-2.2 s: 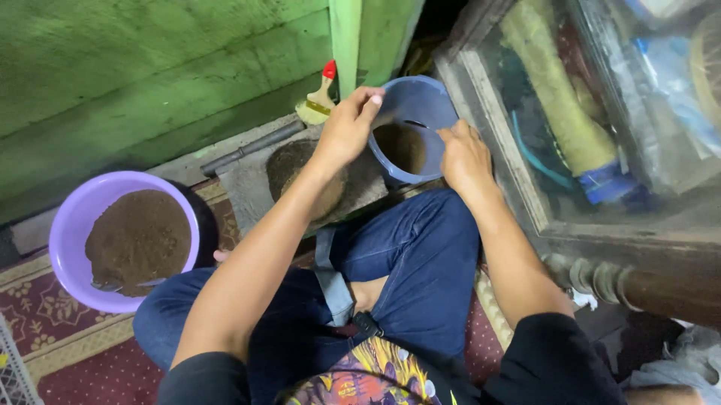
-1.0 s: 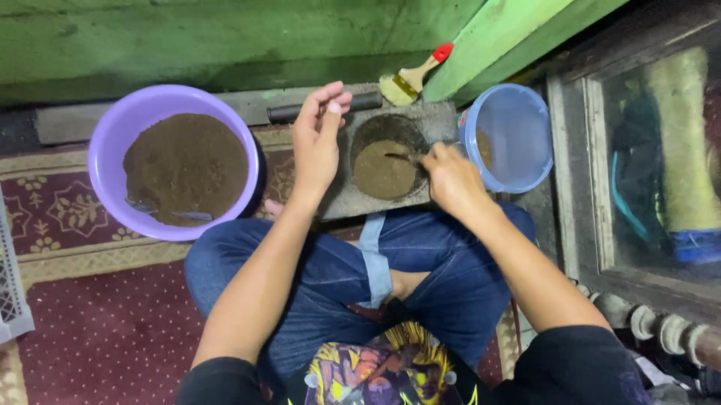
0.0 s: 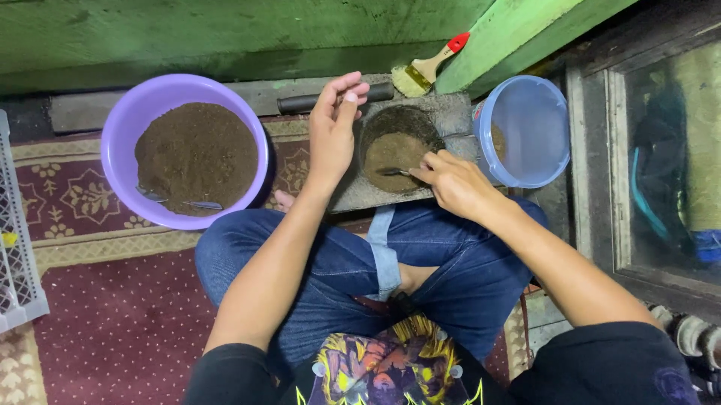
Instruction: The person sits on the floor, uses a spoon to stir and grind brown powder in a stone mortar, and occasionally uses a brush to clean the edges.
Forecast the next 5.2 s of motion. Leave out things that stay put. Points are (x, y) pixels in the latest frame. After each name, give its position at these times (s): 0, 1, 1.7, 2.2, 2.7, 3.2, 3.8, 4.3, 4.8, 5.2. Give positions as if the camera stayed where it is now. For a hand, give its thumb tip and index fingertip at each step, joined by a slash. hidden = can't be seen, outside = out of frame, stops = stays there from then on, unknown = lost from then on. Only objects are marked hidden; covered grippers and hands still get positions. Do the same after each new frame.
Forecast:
metal spoon: (402, 172) (431, 144) (430, 168) (425, 171) (414, 181) (411, 175) (430, 158) (546, 157) (457, 148) (397, 151)
left hand: (353, 98)/(359, 78) (355, 101)/(362, 80) (357, 101)/(365, 81) (356, 102)/(363, 81) (351, 102)/(358, 81) (349, 102)/(356, 80) (373, 116)/(398, 122) (516, 92)/(513, 101) (364, 97)/(367, 79) (344, 105)/(348, 86)
right hand: (436, 182)/(413, 169) (450, 143)/(454, 143) (454, 167)/(450, 161) (449, 169)/(436, 164) (437, 182)/(424, 175) (435, 177)/(418, 173) (462, 170)/(442, 161) (565, 187)/(553, 168) (488, 165)/(470, 151) (423, 162)/(407, 154)

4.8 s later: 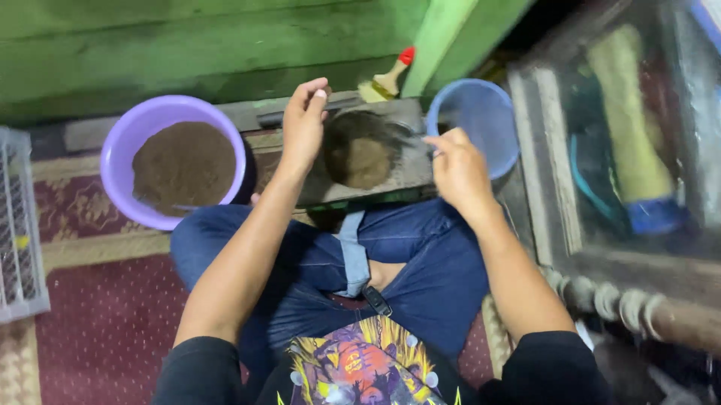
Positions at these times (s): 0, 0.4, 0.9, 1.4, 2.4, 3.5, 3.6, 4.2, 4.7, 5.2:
metal spoon: (412, 142) (365, 150) (359, 155) (378, 158) (382, 166) (370, 162) (377, 158) (481, 131) (491, 125) (375, 149)
left hand: (322, 97)/(326, 82) (306, 105)/(310, 90) (308, 103)/(313, 86) (306, 102)/(312, 85) (307, 103)/(312, 85) (336, 121)/(351, 120) (339, 122)/(358, 126) (440, 74)/(448, 87) (446, 79)/(454, 74) (307, 97)/(319, 89)
right hand: (441, 156)/(424, 144) (389, 159)/(375, 153) (389, 161)/(373, 158) (404, 165)/(392, 161) (401, 165)/(397, 162) (389, 160)/(381, 161) (397, 158)/(387, 157) (495, 154)/(484, 138) (505, 153)/(498, 133) (395, 161)/(383, 150)

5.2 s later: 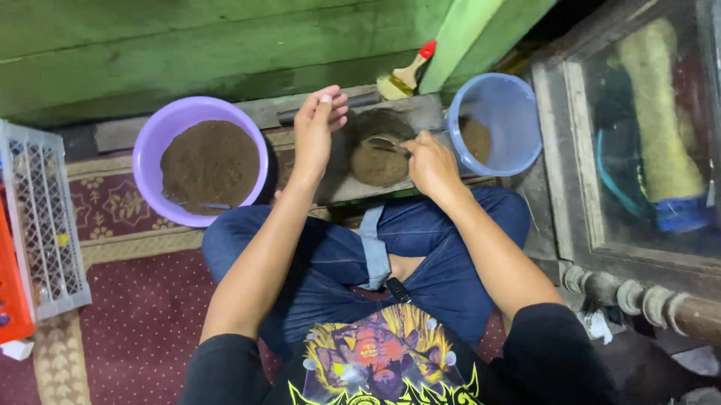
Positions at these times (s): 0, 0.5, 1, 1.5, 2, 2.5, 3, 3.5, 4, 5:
metal spoon: (394, 147) (392, 169) (389, 168) (404, 160) (401, 148) (392, 177) (400, 171) (408, 166) (387, 160) (404, 166)
left hand: (325, 98)/(337, 90) (317, 108)/(327, 93) (317, 109)/(327, 95) (333, 117)/(341, 98) (365, 133)/(368, 117) (356, 133)/(366, 119) (354, 132)/(365, 118) (352, 133)/(363, 120) (350, 132)/(363, 119) (350, 127)/(363, 114)
right hand: (415, 159)/(403, 148) (418, 174)/(410, 170) (416, 173)/(403, 169) (425, 167)/(416, 163) (422, 160)/(411, 149) (413, 178)/(403, 176) (417, 177)/(409, 175) (427, 174)/(419, 170) (409, 173)/(397, 165) (419, 166)/(422, 167)

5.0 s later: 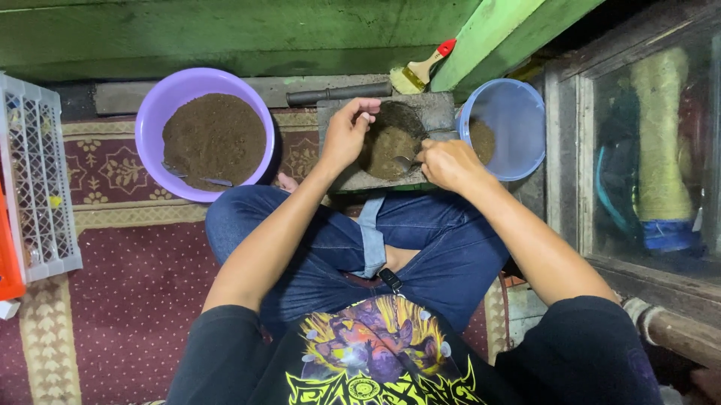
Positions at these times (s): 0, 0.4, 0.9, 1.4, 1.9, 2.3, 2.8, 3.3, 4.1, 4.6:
metal spoon: (411, 162) (404, 164) (400, 165) (409, 158) (509, 145) (541, 129) (404, 146) (388, 158) (398, 155) (398, 168)
left hand: (363, 116)/(378, 105) (363, 112)/(379, 100) (380, 120)/(389, 118) (385, 117)/(391, 132) (468, 84)/(478, 102) (521, 96)/(523, 93) (373, 104)/(380, 98) (348, 111)/(354, 97) (358, 119)/(362, 105) (353, 119)/(359, 107)
right hand: (425, 163)/(429, 165) (418, 168)/(421, 170) (415, 167)/(413, 170) (431, 162)/(417, 160) (529, 161)/(518, 151) (549, 166)/(546, 144) (425, 159)/(412, 148) (412, 166)/(400, 161) (416, 168)/(408, 162) (413, 174)/(411, 174)

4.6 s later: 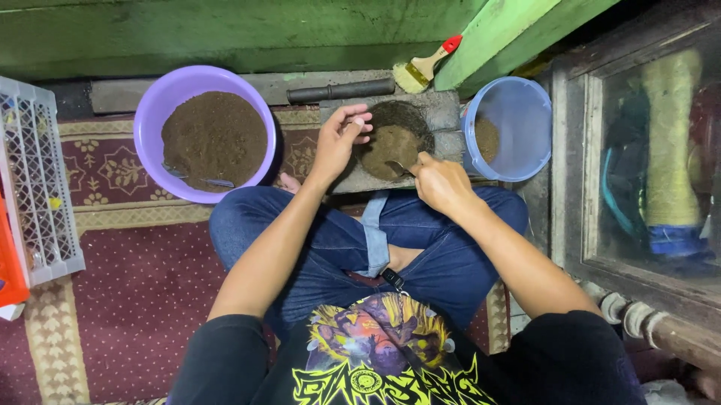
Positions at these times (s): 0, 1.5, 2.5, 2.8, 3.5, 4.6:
metal spoon: (406, 170) (515, 149) (393, 146) (392, 167) (393, 145) (387, 168)
left hand: (359, 122)/(364, 109) (514, 108)/(503, 127) (345, 117)/(355, 103) stops
right hand: (421, 176)/(419, 175) (523, 181)/(519, 160) (411, 159)/(403, 148) (417, 176)/(411, 180) (413, 154)/(410, 157) (408, 172)/(396, 170)

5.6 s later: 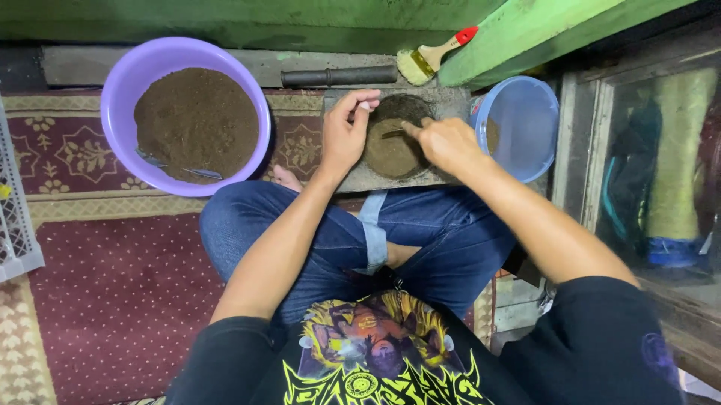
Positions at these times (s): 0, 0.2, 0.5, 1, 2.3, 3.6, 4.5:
metal spoon: (400, 133) (403, 154) (397, 130) (401, 139) (419, 149) (386, 160) (395, 149)
left hand: (364, 104)/(379, 94) (364, 103)/(379, 93) (363, 104)/(380, 94) (360, 102)/(377, 92) (356, 106)/(368, 93) stops
right hand: (426, 136)/(407, 130) (428, 159)/(410, 151) (419, 134)/(411, 133) (422, 148)/(411, 144) (441, 158)/(443, 159) (415, 165)/(390, 155) (429, 147)/(401, 137)

